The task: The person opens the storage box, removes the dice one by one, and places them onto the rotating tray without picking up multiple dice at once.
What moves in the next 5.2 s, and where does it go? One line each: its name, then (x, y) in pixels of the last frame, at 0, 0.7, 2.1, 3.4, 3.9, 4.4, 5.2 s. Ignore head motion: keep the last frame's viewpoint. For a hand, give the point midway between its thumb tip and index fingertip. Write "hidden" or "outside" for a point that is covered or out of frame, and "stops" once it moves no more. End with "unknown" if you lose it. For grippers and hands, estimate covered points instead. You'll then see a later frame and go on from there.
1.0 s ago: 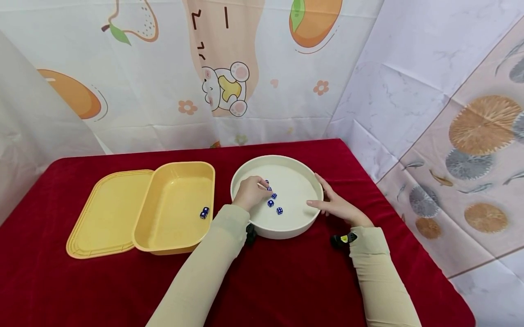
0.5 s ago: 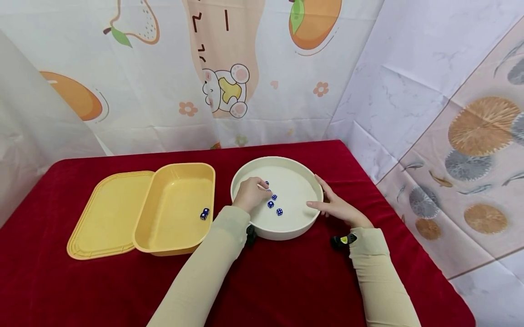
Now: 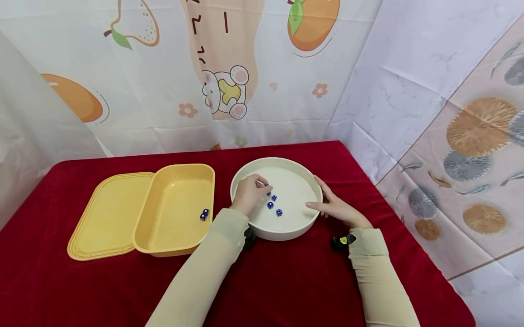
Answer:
left hand: (268, 187) (263, 182) (210, 186) (206, 202) (204, 211) stops

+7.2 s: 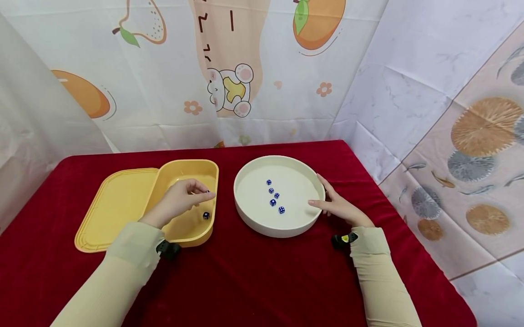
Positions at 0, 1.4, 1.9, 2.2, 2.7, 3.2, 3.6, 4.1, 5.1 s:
blue die with white pips: hidden (247, 161) (276, 170) (286, 177) (294, 194) (297, 208) (294, 212) (294, 215) (294, 216)
left hand: (207, 196) (248, 163) (278, 172) (288, 180) (297, 198) (299, 212) (296, 217) (296, 219) (298, 207)

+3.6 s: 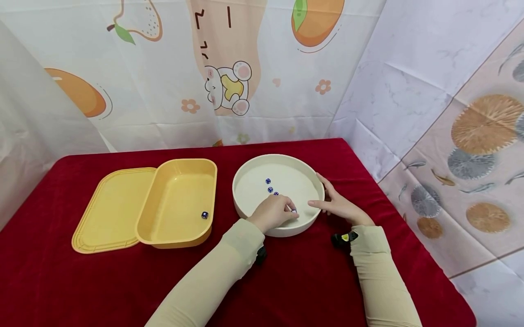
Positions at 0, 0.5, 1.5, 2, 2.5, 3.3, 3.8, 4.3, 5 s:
left hand: (296, 216) (295, 218) (298, 207) (278, 204) (238, 202) (201, 196) (204, 204) (205, 210) (205, 215)

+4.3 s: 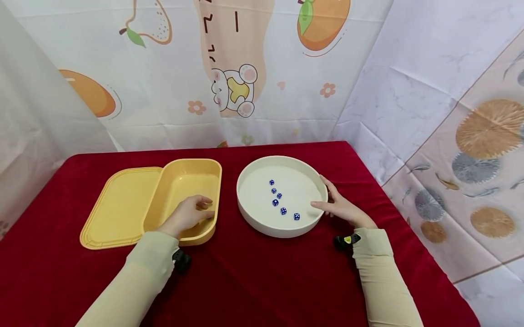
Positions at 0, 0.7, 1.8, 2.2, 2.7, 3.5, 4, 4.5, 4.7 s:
blue die with white pips: hidden hidden hidden hidden hidden (228, 187) (255, 184) (270, 190) (271, 192)
left hand: (210, 210) (209, 214) (207, 207) (208, 204) (205, 193) (230, 189) (258, 186) (272, 193) (273, 194)

